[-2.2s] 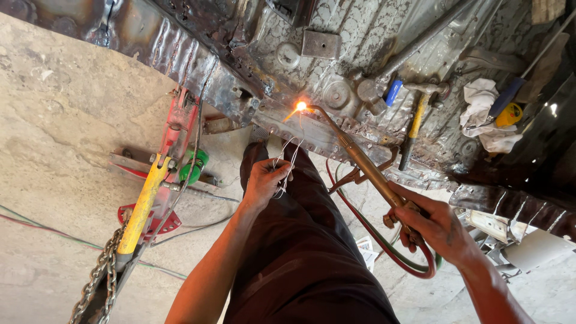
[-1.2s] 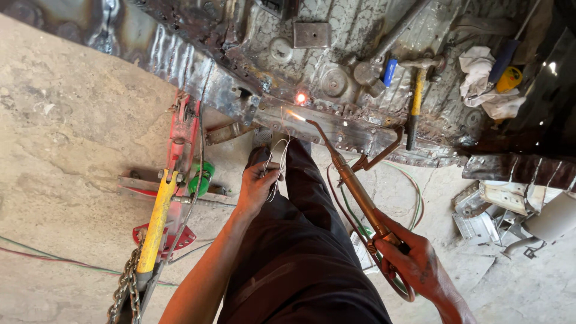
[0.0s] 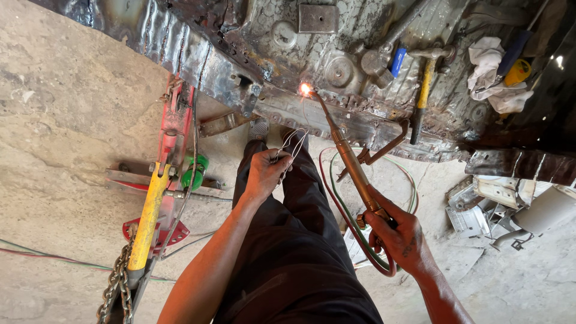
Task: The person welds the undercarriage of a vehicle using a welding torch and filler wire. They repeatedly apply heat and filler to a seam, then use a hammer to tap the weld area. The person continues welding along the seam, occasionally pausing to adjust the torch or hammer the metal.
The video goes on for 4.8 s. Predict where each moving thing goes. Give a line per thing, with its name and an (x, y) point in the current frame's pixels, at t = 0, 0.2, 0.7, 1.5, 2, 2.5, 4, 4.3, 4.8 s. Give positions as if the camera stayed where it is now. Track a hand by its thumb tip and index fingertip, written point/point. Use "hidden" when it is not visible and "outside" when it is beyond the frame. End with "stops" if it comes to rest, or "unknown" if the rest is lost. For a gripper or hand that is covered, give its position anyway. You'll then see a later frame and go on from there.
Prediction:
left hand: (290, 159)/(292, 162) (292, 157)/(294, 161) (293, 155)/(295, 158) (294, 154)/(295, 158) (294, 152)/(295, 156) stops

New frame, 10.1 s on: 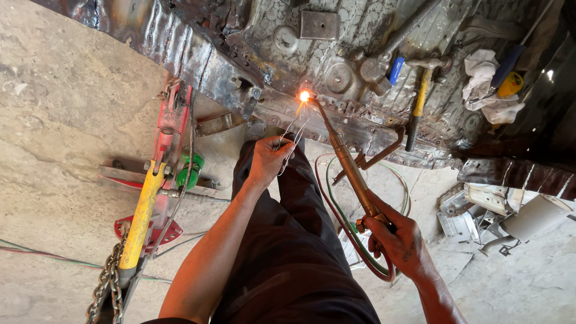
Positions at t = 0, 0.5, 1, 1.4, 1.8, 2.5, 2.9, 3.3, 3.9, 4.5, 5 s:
brass gas welding torch: (353, 175) (330, 199) (268, 214) (252, 219) (244, 218) (239, 221) (249, 222) (278, 218) (359, 195) (362, 201) (365, 201)
thin bent filler wire: (292, 139) (282, 184) (249, 213) (230, 212) (220, 211) (210, 209) (222, 214) (255, 197) (289, 158) (235, 125) (219, 121)
yellow-handled hammer: (419, 100) (419, 100) (419, 100) (420, 100) (357, 150) (312, 135) (387, 142) (424, 100) stops
left hand: (295, 143)/(296, 146) (282, 185)/(294, 190) (250, 198)/(260, 200) (232, 203)/(243, 206) (224, 204)/(235, 206) (218, 208)/(229, 211) (230, 209)/(240, 210) (271, 204)/(279, 206) (292, 168)/(297, 162) (226, 129)/(214, 107) (215, 119)/(224, 102)
right hand: (369, 222)/(369, 194) (361, 253)/(354, 223) (403, 140)/(429, 121) (412, 121)/(416, 113) (351, 166)/(352, 167) (312, 150)/(320, 149) (371, 150)/(374, 152) (396, 143)/(426, 129) (356, 250)/(349, 229) (357, 256)/(350, 238) (361, 260)/(352, 244)

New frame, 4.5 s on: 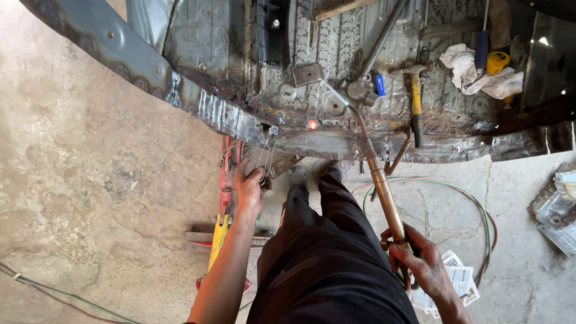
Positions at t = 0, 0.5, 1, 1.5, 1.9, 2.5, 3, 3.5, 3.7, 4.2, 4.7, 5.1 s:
brass gas welding torch: (384, 195) (384, 193) (408, 201) (415, 194) (414, 191) (403, 198) (362, 187) (351, 167) (347, 159) stops
thin bent filler wire: (267, 162) (254, 159) (244, 151) (256, 148) (266, 145) (261, 157) (267, 154) (265, 156) (265, 156) (285, 172) (278, 164) (280, 164)
left hand: (261, 165)/(251, 153) (250, 158)/(255, 146) (252, 146)/(255, 141) (261, 150)/(256, 148) (270, 158)/(263, 153) (268, 166)/(258, 169) (271, 176)/(270, 171) (273, 178)/(269, 172) (278, 179)/(271, 169) (282, 186)/(285, 179) (288, 189)/(293, 186) (291, 190)/(292, 186)
right hand: (394, 246)/(387, 235) (395, 246)/(388, 238) (410, 255)/(403, 242) (415, 250)/(406, 241) (416, 250)/(405, 240) (410, 252)/(405, 238) (376, 232)/(379, 201) (364, 202)/(363, 172) (364, 189)/(362, 165) (368, 184)/(364, 162) stops

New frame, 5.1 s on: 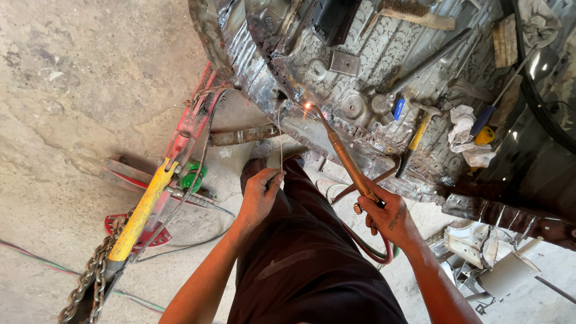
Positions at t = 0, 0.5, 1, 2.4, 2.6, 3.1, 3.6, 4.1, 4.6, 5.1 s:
thin bent filler wire: (281, 144) (290, 147) (294, 143) stops
left hand: (282, 175)/(283, 171) (288, 178)/(289, 169) (292, 171)/(293, 163) stops

